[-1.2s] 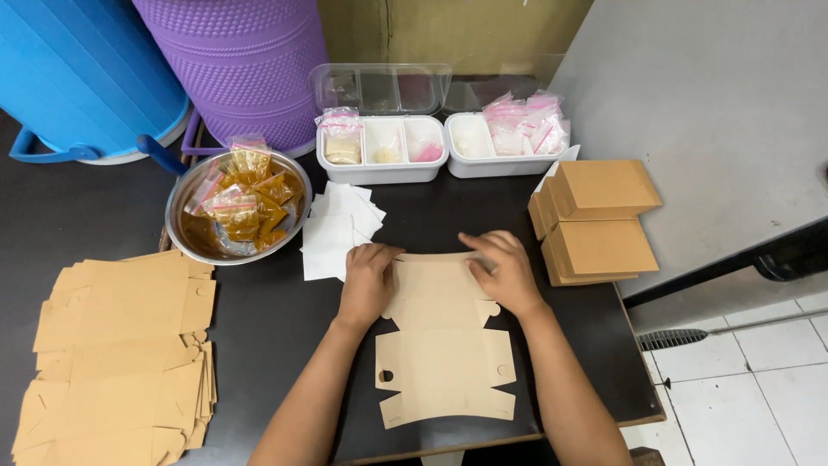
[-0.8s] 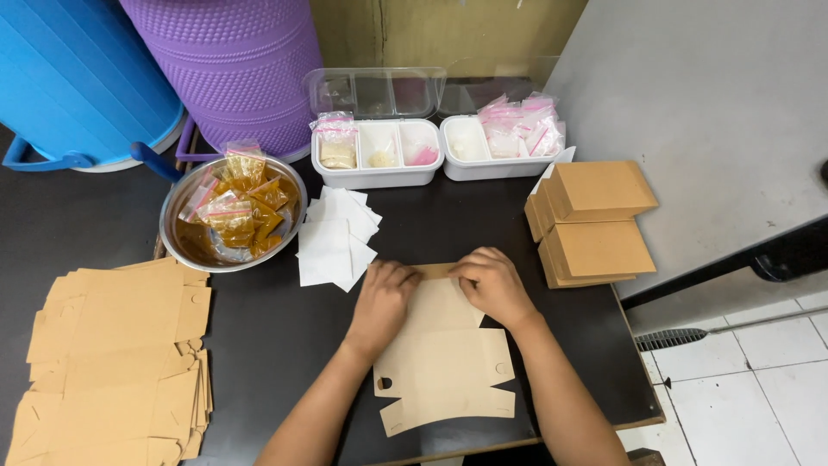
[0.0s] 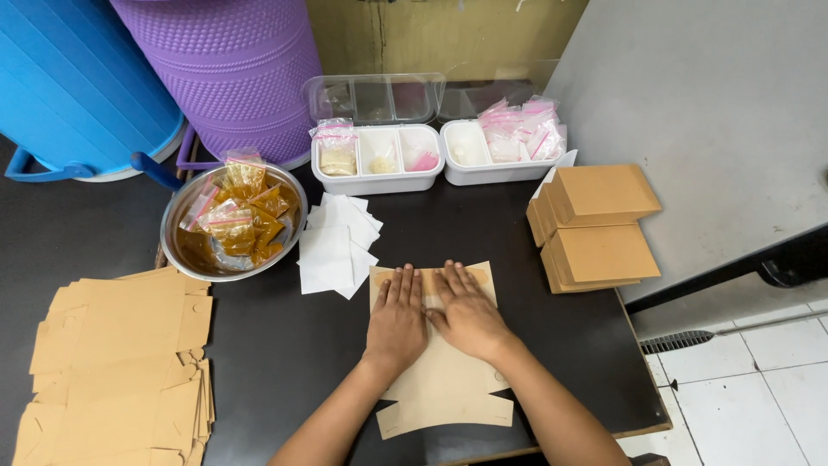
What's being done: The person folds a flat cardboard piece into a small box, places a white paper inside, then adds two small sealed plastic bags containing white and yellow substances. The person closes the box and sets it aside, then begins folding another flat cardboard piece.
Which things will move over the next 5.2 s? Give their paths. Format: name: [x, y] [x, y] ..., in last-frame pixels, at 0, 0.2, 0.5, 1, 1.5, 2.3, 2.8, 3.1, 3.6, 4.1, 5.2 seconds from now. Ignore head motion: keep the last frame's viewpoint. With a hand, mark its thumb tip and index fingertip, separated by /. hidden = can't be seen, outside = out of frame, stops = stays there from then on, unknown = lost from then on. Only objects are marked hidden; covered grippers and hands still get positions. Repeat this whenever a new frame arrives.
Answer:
flat brown cardboard box blank: [442, 347] [442, 349] [441, 347] [442, 347] [442, 348] [441, 347] [440, 346] [442, 346] [446, 342] [438, 326] [433, 325]
left hand: [421, 310]/[417, 277] [424, 309]/[417, 277] [420, 313]/[422, 268] [427, 304]/[407, 270] [428, 304]/[418, 270] [429, 307]/[405, 269] [432, 305]/[424, 275] [426, 305]/[421, 275] [440, 335]/[442, 313] [446, 323]/[435, 292] [423, 312]/[412, 280]
right hand: [429, 314]/[437, 276] [435, 302]/[448, 271] [431, 309]/[421, 284] [443, 287]/[452, 269] [435, 297]/[428, 283] [442, 296]/[438, 285] [441, 283]/[439, 279] [451, 298]/[445, 277] [444, 269]/[437, 258] [452, 289]/[446, 287] [426, 317]/[429, 280]

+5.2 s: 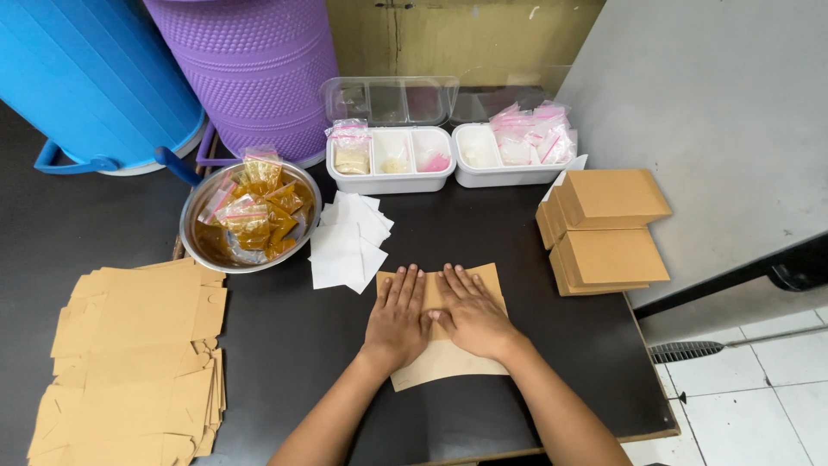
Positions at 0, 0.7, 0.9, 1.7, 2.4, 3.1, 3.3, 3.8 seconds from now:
flat brown cardboard box blank: [441, 324] [442, 325] [444, 325] [445, 323] [443, 318] [452, 233] [457, 210] [422, 285]
left hand: [432, 309]/[422, 278] [417, 309]/[412, 277] [407, 306]/[395, 276] [369, 301]/[371, 275] [378, 276]/[387, 258] [302, 259]/[353, 241] [412, 273]/[400, 250] [371, 284]/[374, 268]
right hand: [435, 315]/[438, 279] [440, 317]/[450, 276] [458, 344]/[464, 276] [505, 294]/[489, 262] [495, 318]/[468, 260] [537, 234]/[537, 230] [524, 239]/[523, 228] [583, 250]/[496, 239]

